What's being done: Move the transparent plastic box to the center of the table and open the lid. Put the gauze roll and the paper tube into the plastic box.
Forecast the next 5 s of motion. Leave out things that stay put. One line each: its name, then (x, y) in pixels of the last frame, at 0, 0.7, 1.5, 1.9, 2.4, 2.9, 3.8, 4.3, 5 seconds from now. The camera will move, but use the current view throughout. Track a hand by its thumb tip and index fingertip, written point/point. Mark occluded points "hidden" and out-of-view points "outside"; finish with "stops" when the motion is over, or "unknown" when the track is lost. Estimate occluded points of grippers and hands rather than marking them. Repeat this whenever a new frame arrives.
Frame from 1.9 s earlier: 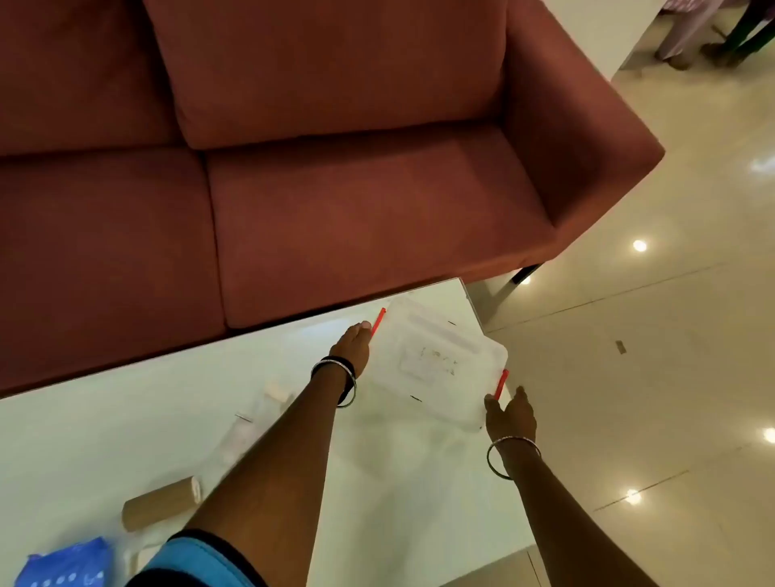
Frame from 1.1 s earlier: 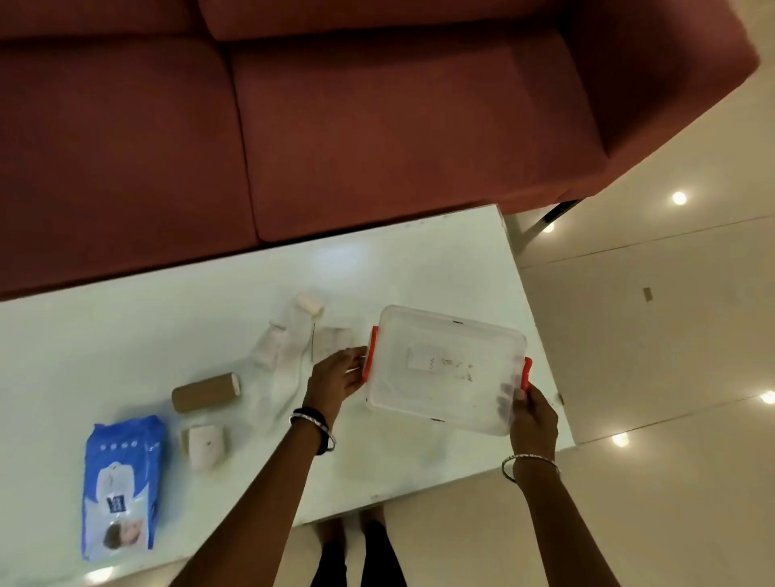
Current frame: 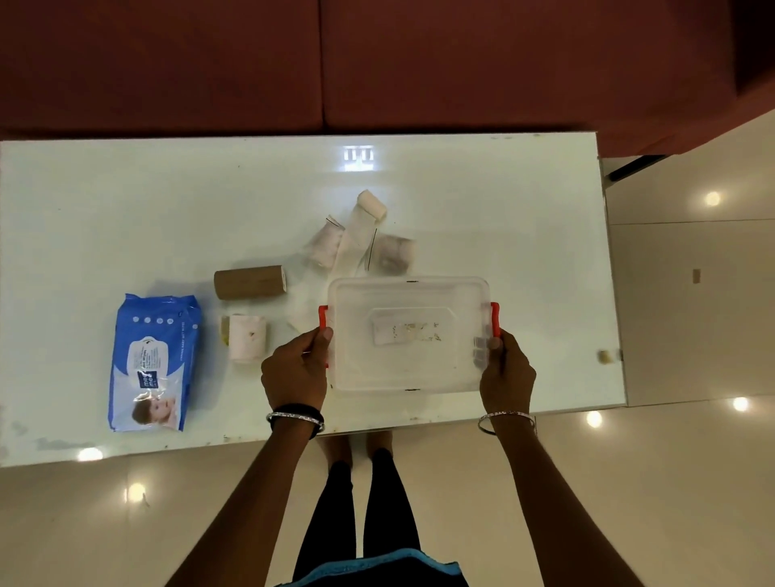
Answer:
transparent plastic lid: (411, 333) (414, 331) (417, 335) (416, 336) (486, 377) (558, 272) (528, 280) stops
small zip bag of white gauze: (326, 243) (326, 243) (326, 243) (326, 243) (326, 243) (326, 243) (326, 243) (329, 236) (299, 243)
small zip bag of greyish gauze: (392, 253) (392, 253) (392, 253) (392, 253) (392, 253) (392, 253) (392, 253) (386, 249) (433, 251)
left hand: (323, 325)/(321, 327) (316, 329)/(323, 334) (321, 330)/(331, 336) (319, 333)/(327, 344) (318, 334)/(328, 334) (318, 338)/(326, 330) (306, 311)/(315, 311) (333, 243)/(313, 236) (312, 249)/(283, 245)
right hand: (503, 342)/(494, 333) (482, 355)/(474, 348) (317, 364)/(325, 310) (321, 362)/(329, 311) (481, 394)/(479, 360) (604, 323)/(603, 314) (533, 313)/(522, 302) (386, 258)/(394, 233) (419, 251)/(439, 255)

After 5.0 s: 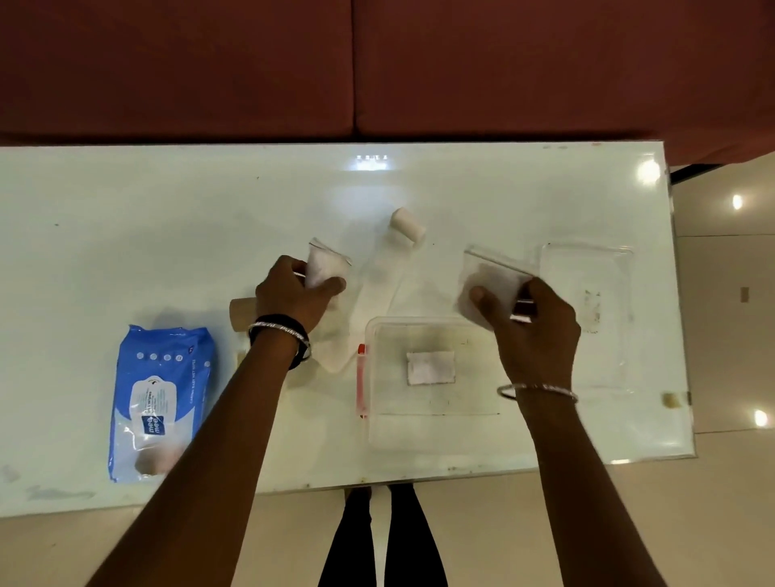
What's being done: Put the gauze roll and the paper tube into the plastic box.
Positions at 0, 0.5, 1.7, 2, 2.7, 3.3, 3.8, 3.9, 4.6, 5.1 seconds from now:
small zip bag of white gauze: (327, 269) (332, 345) (441, 356) stops
small zip bag of greyish gauze: (494, 288) (400, 353) stops
brown paper tube: (248, 315) (248, 315) (248, 315) (248, 315) (248, 315) (263, 316) (404, 334) (432, 371) (411, 402) (412, 402)
thick white gauze roll with yellow edge: (261, 378) (261, 378) (261, 378) (261, 378) (261, 378) (253, 373) (262, 373) (266, 372) (286, 384) (355, 407)
left hand: (343, 277)/(309, 271) (338, 352)/(329, 339) (378, 394)/(366, 351) (378, 391)/(365, 351) (251, 335)/(244, 314) (270, 367)/(239, 346) (282, 373)/(248, 351) (286, 372)/(252, 350) (303, 384)/(269, 356) (347, 401)/(345, 371)
right hand: (478, 289)/(499, 292) (394, 362)/(416, 349) (441, 347)/(461, 343) (431, 347)/(452, 344) (375, 315)/(372, 315) (288, 325)/(281, 300) (421, 349)/(436, 323) (453, 381)/(457, 352) (420, 398)/(451, 389) (373, 402)/(366, 378)

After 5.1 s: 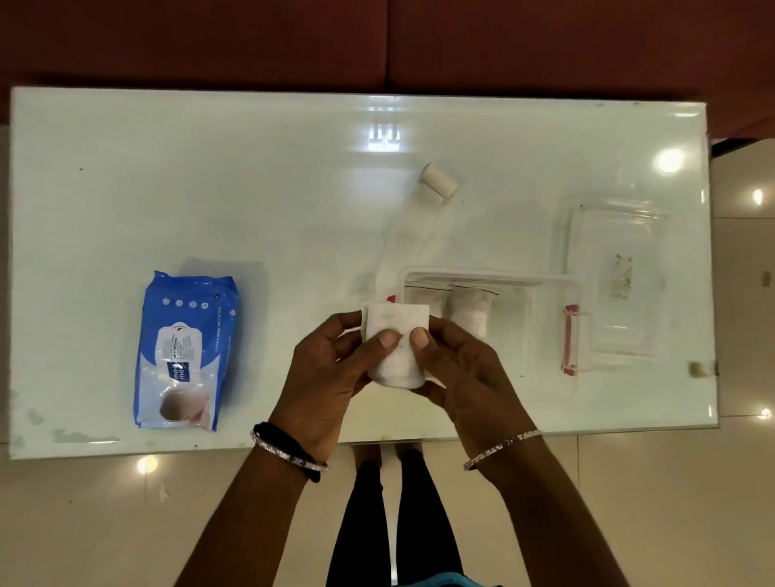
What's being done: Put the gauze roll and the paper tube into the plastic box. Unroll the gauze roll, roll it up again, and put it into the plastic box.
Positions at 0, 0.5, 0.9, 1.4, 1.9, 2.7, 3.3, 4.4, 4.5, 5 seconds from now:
thick white gauze roll with yellow edge: (396, 344) (530, 343) (511, 312) (503, 315) stops
narrow white gauze bandage roll: (438, 182) (438, 182) (438, 182) (438, 182) (439, 177) (427, 184) (305, 174) (300, 226) (313, 222) (336, 198)
left hand: (389, 337)/(382, 313) (427, 345)/(433, 330) (405, 334)/(400, 306) (385, 270)/(389, 260) (390, 199)/(390, 196) (408, 162)/(407, 155) (300, 181)/(290, 152) (287, 237)/(289, 196) (281, 223)/(303, 209) (331, 227)/(324, 185)
right hand: (415, 338)/(403, 320) (529, 334)/(532, 325) (496, 303)/(529, 301) (545, 242)/(540, 246) (444, 175)/(455, 168) (417, 197)/(422, 176) (321, 198)/(316, 154) (315, 223)/(311, 202) (323, 228)/(318, 197) (356, 200)/(349, 182)

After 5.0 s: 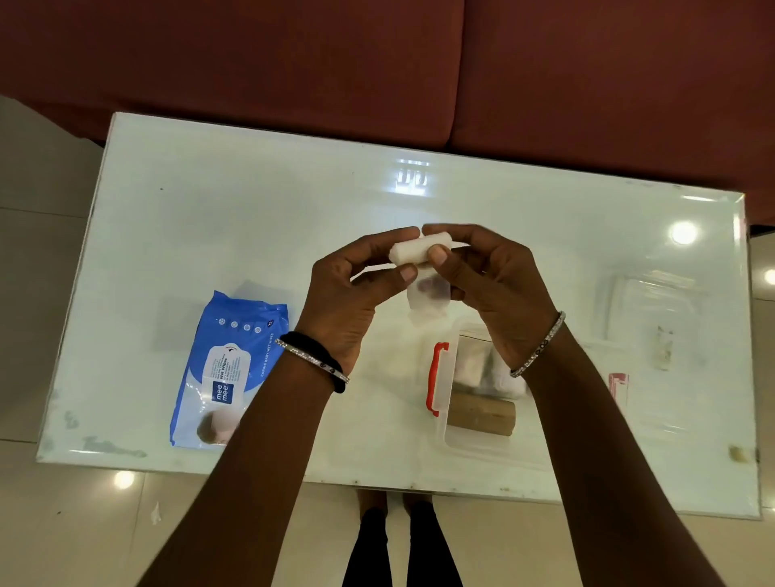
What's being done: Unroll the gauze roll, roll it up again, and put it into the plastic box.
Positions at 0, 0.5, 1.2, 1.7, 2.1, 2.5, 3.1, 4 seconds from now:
narrow white gauze bandage roll: (420, 249) (432, 223) (447, 211) (451, 231) (452, 245) (449, 267) (450, 303) (464, 333)
left hand: (410, 275)/(409, 236) (417, 232)/(418, 222) (420, 200)/(424, 194) (418, 223)/(433, 222) (413, 223)/(439, 235) (434, 271)/(433, 249) (442, 308)/(441, 281) (451, 334)/(448, 315)
right hand: (438, 253)/(429, 235) (437, 238)/(437, 209) (454, 219)/(454, 200) (460, 252)/(451, 217) (455, 268)/(457, 228) (475, 261)/(460, 241) (477, 296)/(463, 272) (477, 337)/(465, 323)

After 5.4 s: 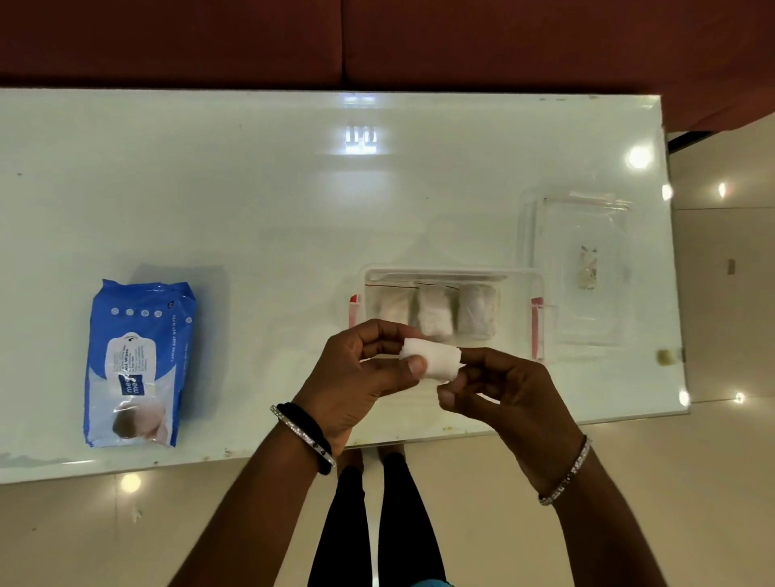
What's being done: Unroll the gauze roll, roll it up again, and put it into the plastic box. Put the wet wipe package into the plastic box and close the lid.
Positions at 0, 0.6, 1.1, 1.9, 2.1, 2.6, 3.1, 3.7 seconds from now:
narrow white gauze bandage roll: (431, 359) (479, 358) (456, 353) (429, 348) (416, 350) (371, 358) hidden hidden
blue wet wipe package: (137, 363) (137, 363) (137, 363) (137, 363) (137, 363) (139, 363) (163, 359) (219, 351)
left hand: (422, 367)/(419, 340) (425, 354)/(427, 321) (369, 328)/(341, 316) (315, 327)/(299, 318) (262, 343)/(258, 338) (105, 418)/(80, 427) (129, 417)/(138, 410) (119, 404)/(155, 381)
right hand: (442, 400)/(443, 359) (481, 363)/(475, 347) (449, 351)/(464, 361) (429, 344)/(453, 336) (394, 314)/(389, 318) (147, 319)/(154, 282) (142, 319)/(176, 310) (242, 304)/(247, 319)

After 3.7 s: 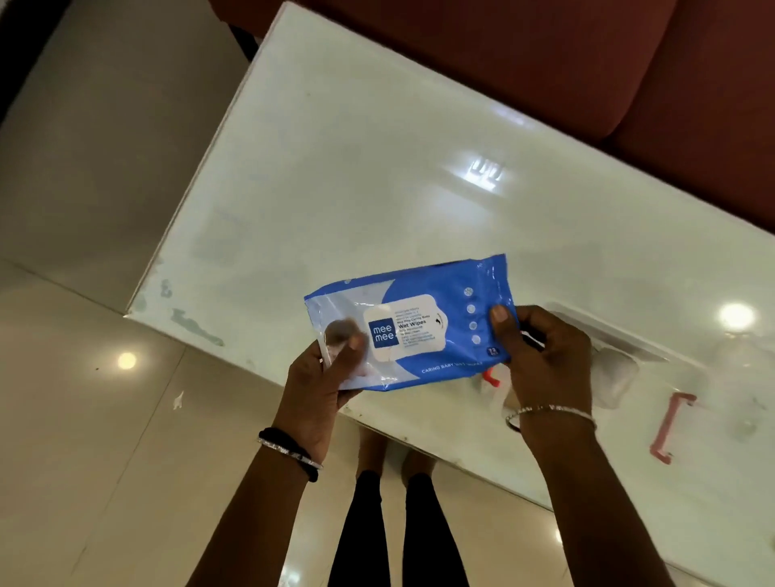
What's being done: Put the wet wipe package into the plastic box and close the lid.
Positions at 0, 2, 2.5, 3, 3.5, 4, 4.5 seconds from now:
transparent plastic lid: (741, 405) (741, 405) (741, 405) (731, 417) outside (622, 405) (601, 390)
blue wet wipe package: (409, 324) (566, 377) (570, 383) stops
left hand: (368, 339)/(368, 327) (613, 402)/(617, 378) (765, 332)/(774, 323) (769, 347)/(763, 325) outside (573, 352)/(588, 291) (551, 343)/(545, 290)
right hand: (495, 305)/(489, 320) (653, 408)/(655, 394) (740, 501)/(747, 530) (717, 502)/(738, 507) outside (750, 451)/(770, 436) (720, 431)/(737, 421)

